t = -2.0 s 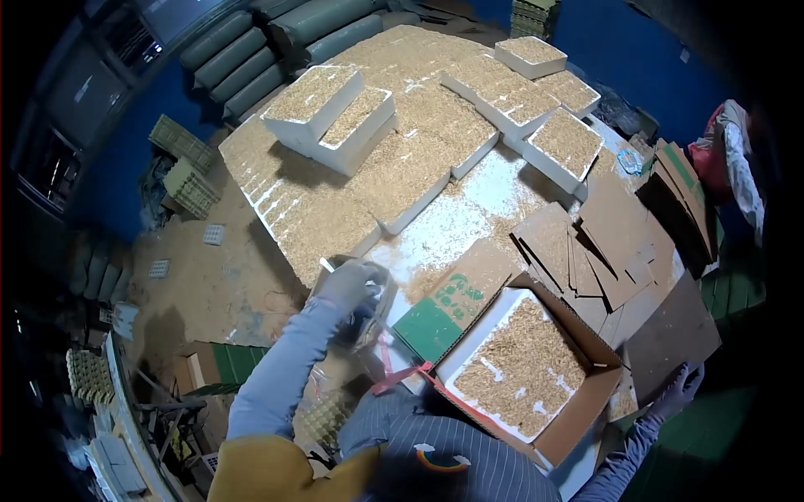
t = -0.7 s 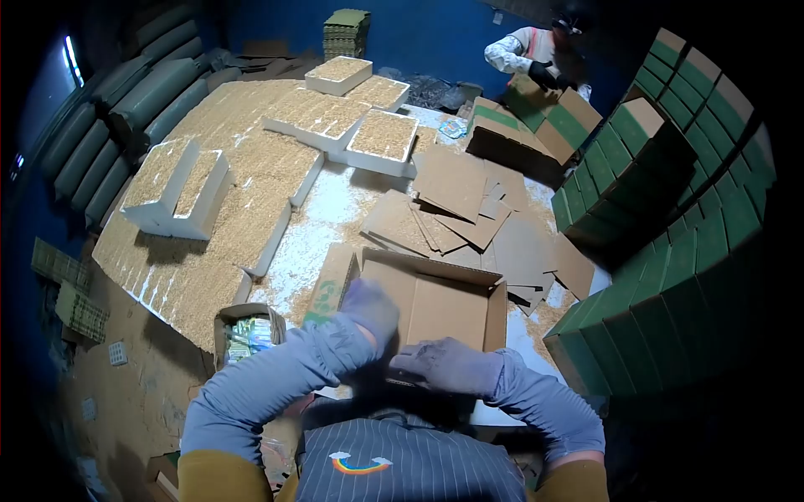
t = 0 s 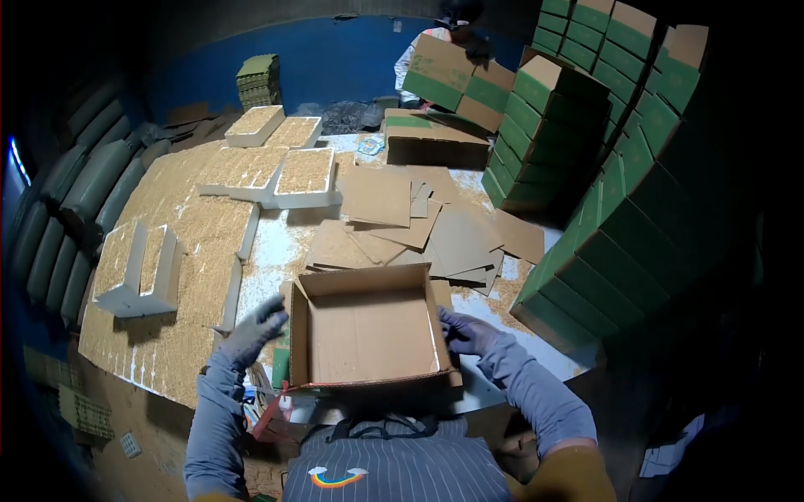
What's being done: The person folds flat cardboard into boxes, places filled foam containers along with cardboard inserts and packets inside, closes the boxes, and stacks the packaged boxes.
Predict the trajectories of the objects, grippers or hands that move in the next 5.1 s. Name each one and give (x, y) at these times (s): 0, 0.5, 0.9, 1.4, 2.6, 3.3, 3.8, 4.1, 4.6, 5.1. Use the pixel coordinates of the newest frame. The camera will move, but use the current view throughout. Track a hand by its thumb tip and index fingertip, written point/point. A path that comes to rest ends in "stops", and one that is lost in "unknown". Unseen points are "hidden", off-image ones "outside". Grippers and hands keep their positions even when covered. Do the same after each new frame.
green and brown cardboard box: (371, 333) (378, 338) (651, 412) hidden (727, 126) (727, 126) (727, 126) (727, 126) hidden hidden
brown cardboard insert: (373, 339) (394, 345) (646, 432) hidden hidden hidden hidden hidden hidden hidden
red plastic strap: (276, 404) (311, 369) (529, 268) (668, 35) (582, 339) hidden hidden hidden hidden hidden
brown cardboard sheet: (520, 236) (520, 236) (520, 236) (520, 236) (520, 236) (524, 232) (469, 233) (476, 242) stops
tall stack of green boxes: (622, 232) (622, 232) (622, 232) (622, 232) (622, 232) (622, 232) (622, 232) (622, 232) (670, 185) (626, 147)
left hand: (282, 315)/(281, 297) (332, 335)/(326, 325) (437, 223)/(428, 227) (659, 29)/(653, 20) (568, 385)/(563, 377) (534, 260)/(536, 250) (467, 254)/(464, 239) (661, 100)/(652, 46) (692, 58)/(672, 17) (667, 62)/(660, 27)
right hand: (440, 312)/(430, 320) (430, 348)/(442, 319) (639, 463)/(640, 453) unknown

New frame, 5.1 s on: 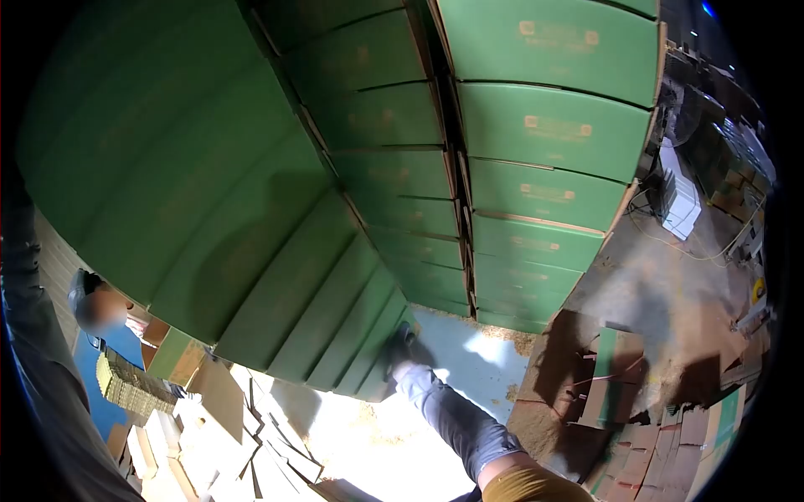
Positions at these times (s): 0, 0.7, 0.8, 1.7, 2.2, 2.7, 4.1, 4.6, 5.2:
tall stack of green boxes: (239, 226) (249, 233) (249, 240) outside stops
left hand: (78, 143)/(60, 110) (104, 141)/(85, 105) (105, 143)/(86, 106) outside outside outside unknown
right hand: (413, 335)/(394, 340) (374, 356)/(354, 357) (369, 351)/(350, 352) outside outside outside outside outside outside

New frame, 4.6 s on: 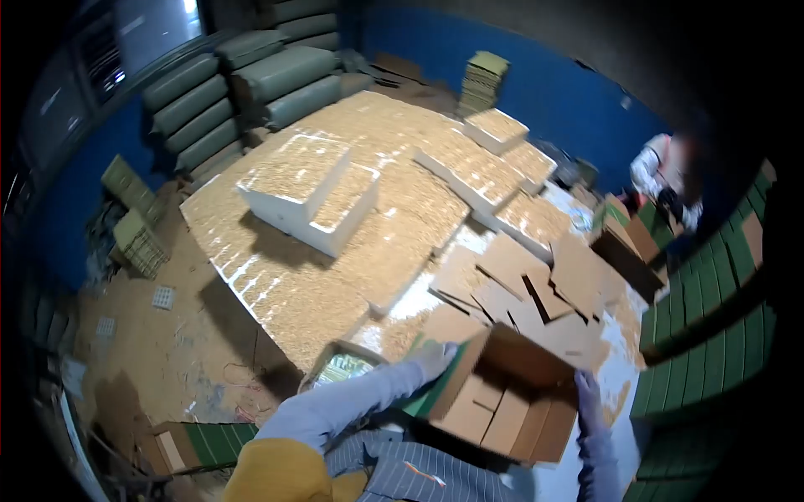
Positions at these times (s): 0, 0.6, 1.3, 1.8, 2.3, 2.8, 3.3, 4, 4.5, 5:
green and brown cardboard box: (502, 395) (508, 394) (479, 423) (497, 393) (505, 387) (505, 387) (505, 387) (505, 387) (503, 399) (492, 395)
filled white foam container: (295, 178) (298, 168) (546, 366) (490, 396) (490, 396) (490, 396) (490, 396) (490, 396) hidden hidden
brown cardboard insert: hidden hidden hidden (578, 336) (557, 306) (625, 358) (619, 394) (609, 392) (512, 400) (495, 397)
small printed packet: hidden hidden hidden hidden hidden hidden (374, 351) (456, 346) (476, 435) (565, 483)
small carton of packets: (342, 370) (342, 370) (342, 370) (342, 370) (353, 382) (372, 365) stops
left hand: (452, 334)/(447, 327) (289, 167)/(263, 200) (528, 357)/(501, 322) (477, 389)/(477, 360) (327, 363)/(316, 360) (381, 365)/(378, 354) (379, 364)/(376, 356) (448, 361)/(444, 353) (481, 362)/(496, 350) (464, 388)/(457, 362)
right hand: (585, 372)/(579, 371) (581, 389)/(576, 386) (581, 364)/(577, 360) (574, 350)/(568, 349) (568, 317)/(568, 299) (638, 398)/(649, 383) (632, 431)/(642, 418) (609, 431)/(614, 420) (483, 434)/(485, 418) (526, 410)/(530, 401)

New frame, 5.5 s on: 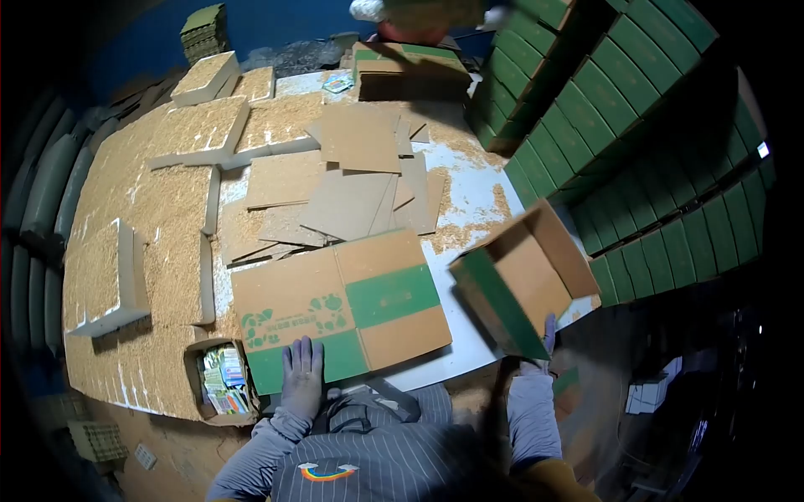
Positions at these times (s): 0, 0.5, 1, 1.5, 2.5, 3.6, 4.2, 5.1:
green and brown cardboard box: (525, 279) (527, 299) stops
brown cardboard insert: (534, 276) (531, 296) stops
green and brown cardboard box: (342, 307) (340, 311) (330, 290) (326, 315) (332, 317) (339, 320) (355, 354) (318, 325)
filled white foam container: (170, 374) (170, 374) (170, 374) (170, 374) (170, 374) (152, 378) (331, 258) (323, 330)
left hand: (342, 385)/(317, 340) (245, 291)/(218, 290) (221, 301)/(209, 277) (239, 338)/(232, 288) (249, 328)/(245, 298) (135, 417)/(130, 408) (240, 289)/(230, 260) (216, 352)/(206, 333)
right hand: (549, 314)/(535, 302) (459, 278)/(467, 255) (451, 242)/(445, 222) (404, 337)/(408, 335) (394, 255)/(386, 215) (411, 248)/(399, 253) (381, 230)/(373, 219) (331, 231)/(338, 185)

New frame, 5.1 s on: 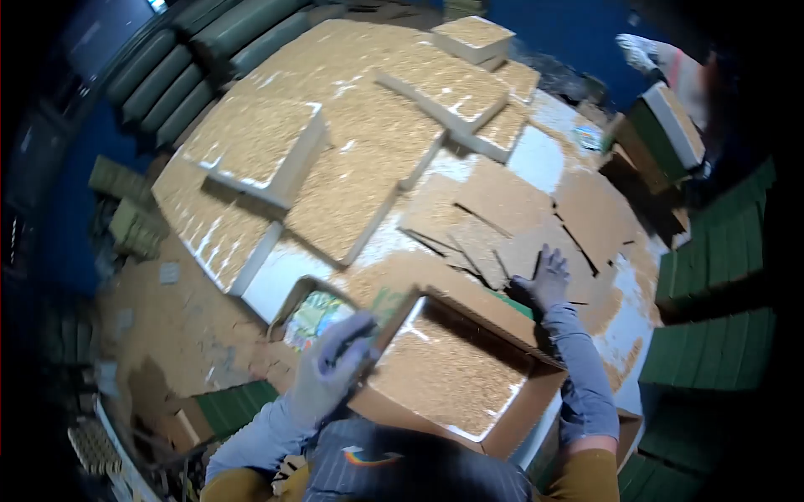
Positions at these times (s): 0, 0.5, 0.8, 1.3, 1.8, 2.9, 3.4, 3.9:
green and brown cardboard box: (459, 370) (459, 370) (459, 370) (459, 370) (459, 370) (460, 384) (460, 375) (543, 480)
brown cardboard insert: (553, 264) (533, 261) (572, 245) (623, 324) (596, 350) (464, 374) (465, 380) (538, 473)
left hand: (361, 344)/(363, 317) (341, 334)/(342, 311) (342, 326)/(340, 312) (342, 323)/(337, 312) (339, 327)/(335, 314) (418, 393)/(433, 379) (412, 373)/(402, 332) (565, 406)/(568, 378)
right hand: (514, 282)/(547, 247) (530, 273)/(538, 261) (594, 262)/(606, 232) (634, 410)/(649, 380) (603, 439)/(616, 413) (495, 423)/(505, 411) (496, 404)/(502, 374) outside/(545, 499)

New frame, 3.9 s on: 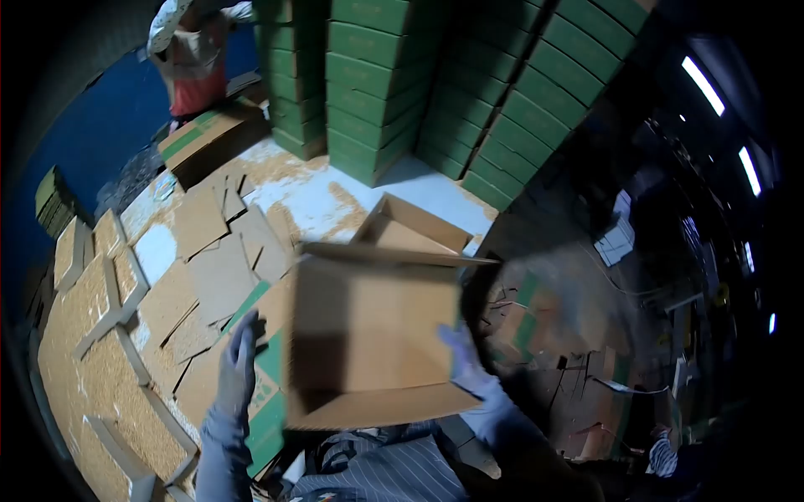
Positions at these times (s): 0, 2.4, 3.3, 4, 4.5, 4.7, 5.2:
green and brown cardboard box: (377, 336) (403, 227) stops
brown cardboard insert: (383, 333) (425, 245) (425, 245) hidden hidden hidden hidden
green and brown cardboard box: (245, 376) hidden hidden (211, 413) (211, 412) (188, 409) (270, 457)
filled white foam container: hidden hidden hidden (112, 465) (105, 452) (108, 402) (216, 404)

